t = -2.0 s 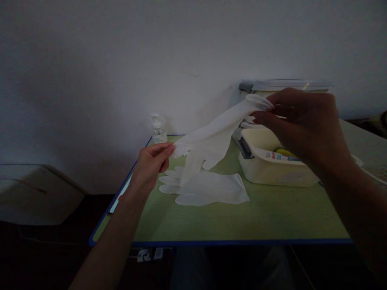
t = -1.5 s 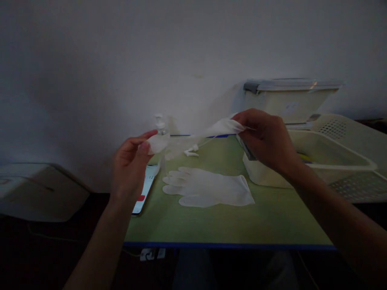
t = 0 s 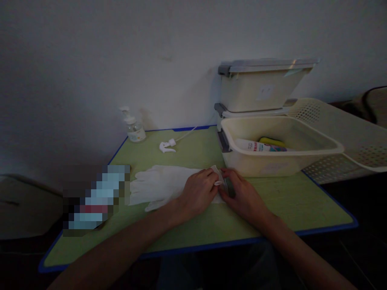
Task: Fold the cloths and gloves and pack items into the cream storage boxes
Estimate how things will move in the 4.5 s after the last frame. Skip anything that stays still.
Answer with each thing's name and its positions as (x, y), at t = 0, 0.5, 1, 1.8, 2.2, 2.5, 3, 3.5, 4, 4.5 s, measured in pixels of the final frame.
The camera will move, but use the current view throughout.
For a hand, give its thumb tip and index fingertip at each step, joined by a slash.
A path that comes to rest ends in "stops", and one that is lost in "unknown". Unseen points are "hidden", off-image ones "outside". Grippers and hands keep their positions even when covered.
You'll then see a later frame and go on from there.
left hand: (216, 183)/(217, 185) (220, 188)/(223, 189) (222, 192)/(226, 193) (226, 208)/(228, 191) (231, 227)/(229, 191) (227, 227)/(227, 188) (225, 225)/(228, 189) (233, 230)/(228, 190) (231, 225)/(230, 192) (231, 230)/(227, 195)
right hand: (222, 188)/(219, 176) (223, 190)/(222, 174) (226, 191)/(222, 173) (237, 184)/(229, 178) (232, 188)/(225, 186) (228, 200)/(223, 199) (233, 199)/(225, 201) (237, 209)/(226, 211) (202, 187)/(204, 168) (213, 179)/(213, 166)

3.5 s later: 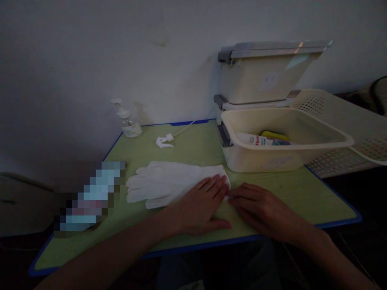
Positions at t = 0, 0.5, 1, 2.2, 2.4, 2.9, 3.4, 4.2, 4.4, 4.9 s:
left hand: (234, 228)/(229, 186) (232, 222)/(231, 188) (232, 227)/(228, 191) (149, 164)/(150, 165) (150, 160)/(151, 161) (151, 159)/(151, 161) (147, 158)/(151, 160) (149, 158)/(150, 161) (149, 161)/(149, 162) (150, 162)/(151, 162)
right hand: (238, 206)/(227, 208) (201, 184)/(203, 163) (213, 175)/(213, 161) (196, 187)/(205, 167) (196, 187)/(204, 167) (196, 187)/(203, 167) (195, 187)/(202, 167) (195, 188)/(197, 169) stops

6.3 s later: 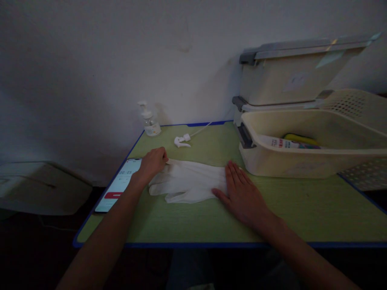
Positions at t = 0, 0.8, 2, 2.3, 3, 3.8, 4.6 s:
left hand: (165, 158)/(165, 159) (161, 165)/(159, 164) (160, 164)/(158, 165) (158, 164)/(160, 160) (157, 165)/(160, 165) (153, 170)/(154, 172) (152, 179)/(150, 183)

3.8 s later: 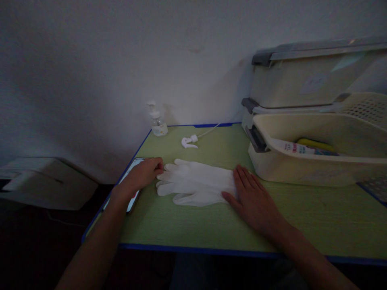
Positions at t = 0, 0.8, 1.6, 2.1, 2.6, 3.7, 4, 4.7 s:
left hand: (161, 170)/(161, 172) (159, 180)/(157, 183) (161, 179)/(161, 180) (180, 204)/(178, 206) (181, 204)/(177, 201) (177, 194)/(175, 196) (177, 196)/(175, 199) (187, 207)/(198, 200)

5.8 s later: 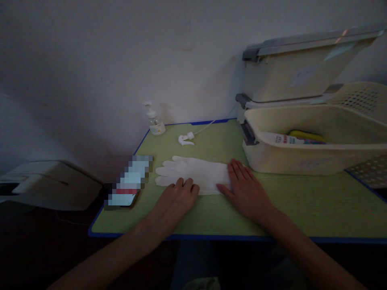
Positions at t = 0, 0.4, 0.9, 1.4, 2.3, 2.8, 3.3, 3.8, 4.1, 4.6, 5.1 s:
white disposable glove: (198, 172) (198, 174) (204, 176) (208, 177) (203, 175) (203, 175) (205, 176) (206, 177) (207, 176) (210, 178) (237, 194)
left hand: (186, 192)/(192, 193) (181, 186)/(186, 190) (190, 174)/(199, 177) (190, 177)/(204, 172) (197, 184)/(196, 185) (198, 186)/(197, 184) (200, 190)/(197, 185) (200, 190)/(198, 184) (200, 190)/(197, 185) (201, 191)/(200, 184) (223, 210)/(223, 199)

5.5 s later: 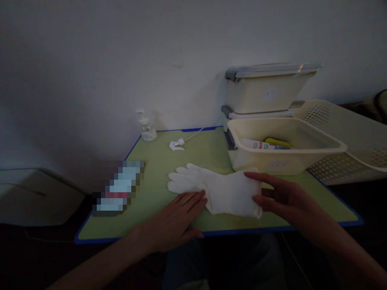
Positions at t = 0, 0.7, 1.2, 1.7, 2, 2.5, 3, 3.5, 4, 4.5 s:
white disposable glove: (221, 192) (195, 188) (195, 192) (198, 175) (199, 175) (200, 174) (200, 173) (195, 191) (184, 175) (187, 173)
left hand: (201, 235)/(208, 200) (199, 241)/(208, 206) (199, 239)/(206, 207) (200, 239)/(205, 208) (199, 235)/(204, 209) (201, 234)/(204, 208) (197, 228)/(201, 209) (177, 173)/(183, 177) (210, 186)/(213, 176) (210, 192)/(213, 172)
right hand: (251, 194)/(241, 173) (177, 172)/(175, 167) (181, 178)/(177, 174) (177, 177)/(170, 176) (177, 177)/(170, 177) (175, 174)/(170, 177) (174, 178)/(171, 178) (178, 173)/(174, 170) (211, 166)/(207, 165) (214, 182)/(203, 181)

